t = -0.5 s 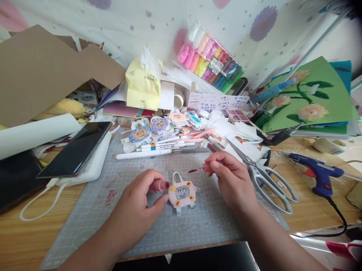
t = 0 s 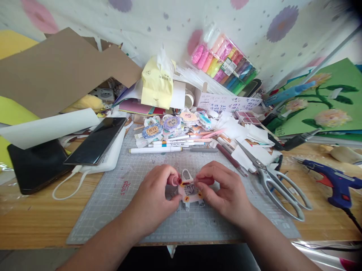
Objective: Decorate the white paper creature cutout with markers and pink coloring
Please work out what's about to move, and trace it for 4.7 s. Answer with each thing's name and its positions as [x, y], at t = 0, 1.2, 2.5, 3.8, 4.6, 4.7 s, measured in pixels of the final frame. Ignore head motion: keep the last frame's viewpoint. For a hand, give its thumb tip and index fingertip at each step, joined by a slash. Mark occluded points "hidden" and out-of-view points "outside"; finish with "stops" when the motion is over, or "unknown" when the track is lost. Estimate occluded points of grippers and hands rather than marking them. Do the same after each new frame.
pink lip gloss applicator cap: [205, 181] [205, 181] [217, 183] [202, 185] [211, 183] [220, 180]
left hand: [175, 193]/[177, 183] [176, 191]/[177, 187] [177, 188]/[176, 185] [176, 190]/[176, 188] [177, 188]/[176, 186] [177, 182]/[176, 185]
right hand: [201, 183]/[196, 183] [200, 183]/[194, 184] [211, 185]/[206, 184] [197, 185]/[193, 187] [206, 180]/[202, 180] [212, 178]/[209, 177]

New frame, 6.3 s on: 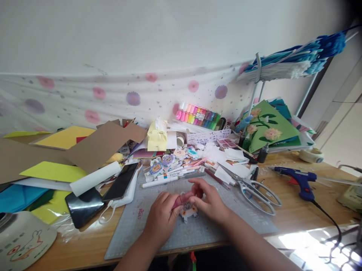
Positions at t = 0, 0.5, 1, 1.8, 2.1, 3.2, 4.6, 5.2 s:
pink lip gloss tube: [176, 202] [175, 200] [176, 200] [138, 203] [142, 202] [141, 200] hidden [151, 195]
pink lip gloss applicator cap: [188, 196] [186, 196] [186, 196] [145, 195] [152, 193] [144, 188] [185, 201] [157, 193]
white paper creature cutout: [188, 209] [188, 209] [188, 209] [188, 209] [188, 209] [188, 207] [187, 200] [187, 200]
left hand: [181, 203]/[182, 201] [181, 203]/[181, 199] [182, 204]/[183, 199] [139, 202]/[139, 204] [144, 204]/[136, 211] [180, 214]/[177, 198] unknown
right hand: [189, 199]/[187, 183] [189, 197]/[186, 191] [190, 193]/[190, 203] [199, 180]/[198, 182] [198, 185]/[195, 188] [193, 219]/[186, 192] [193, 201]/[190, 194] [210, 160]/[211, 162]

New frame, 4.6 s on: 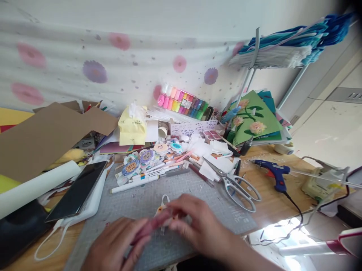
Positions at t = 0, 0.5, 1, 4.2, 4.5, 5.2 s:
pink lip gloss tube: hidden [119, 211] [114, 226] stops
pink lip gloss applicator cap: [163, 217] [129, 202] hidden [132, 211] stops
pointed wooden craft stick: hidden hidden [189, 166] hidden outside [218, 252]
white paper scrap: hidden hidden [183, 166] [181, 177] stops
right hand: [173, 217]/[170, 206] [195, 157]/[195, 159] [205, 148]/[208, 150] unknown

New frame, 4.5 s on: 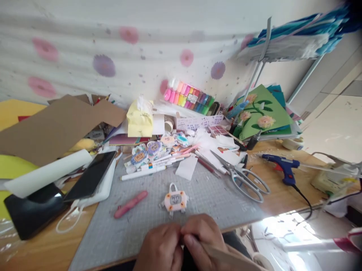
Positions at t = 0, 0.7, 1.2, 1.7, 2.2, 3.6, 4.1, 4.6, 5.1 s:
pointed wooden craft stick: [229, 258] [228, 235] [222, 221] [210, 174] [203, 177] stops
left hand: [183, 243]/[184, 253] [181, 231]/[187, 243] [176, 234]/[180, 243] [192, 253]/[179, 269] [172, 210]/[174, 193] [170, 211]/[174, 198] stops
right hand: [193, 247]/[185, 245] [194, 221]/[192, 227] [196, 215]/[194, 222] [192, 174]/[200, 181] [183, 177]/[192, 186] stops

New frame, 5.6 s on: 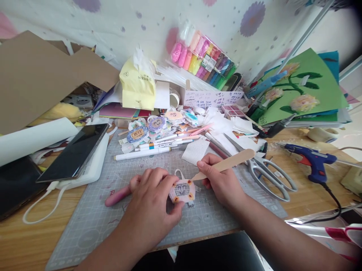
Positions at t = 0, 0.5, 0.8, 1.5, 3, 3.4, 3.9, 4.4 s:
pointed wooden craft stick: [223, 165] [223, 164] [224, 165] [222, 166] [239, 193] stops
right hand: [196, 161]/[203, 172] [197, 161]/[204, 173] [197, 160]/[204, 172] [195, 163]/[202, 173] [201, 189]/[209, 196] stops

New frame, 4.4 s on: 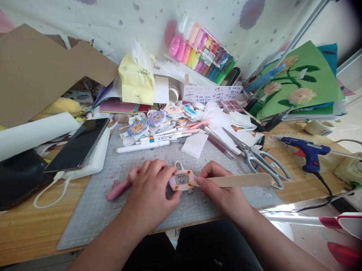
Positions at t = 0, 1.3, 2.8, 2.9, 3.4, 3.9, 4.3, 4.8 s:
pointed wooden craft stick: [233, 181] [233, 181] [230, 225] [233, 227] [234, 226] [231, 226] [245, 187] [211, 156]
left hand: [174, 187]/[177, 175] [174, 187]/[178, 175] [172, 191]/[176, 180] [172, 190]/[176, 180] [173, 190]/[176, 180] [173, 191]/[176, 181] stops
right hand: [197, 177]/[205, 184] [197, 178]/[205, 184] [189, 197]/[191, 205] [189, 198]/[190, 206] [189, 198]/[190, 204] [189, 199]/[191, 205] [205, 179]/[209, 180] [185, 169]/[190, 169]

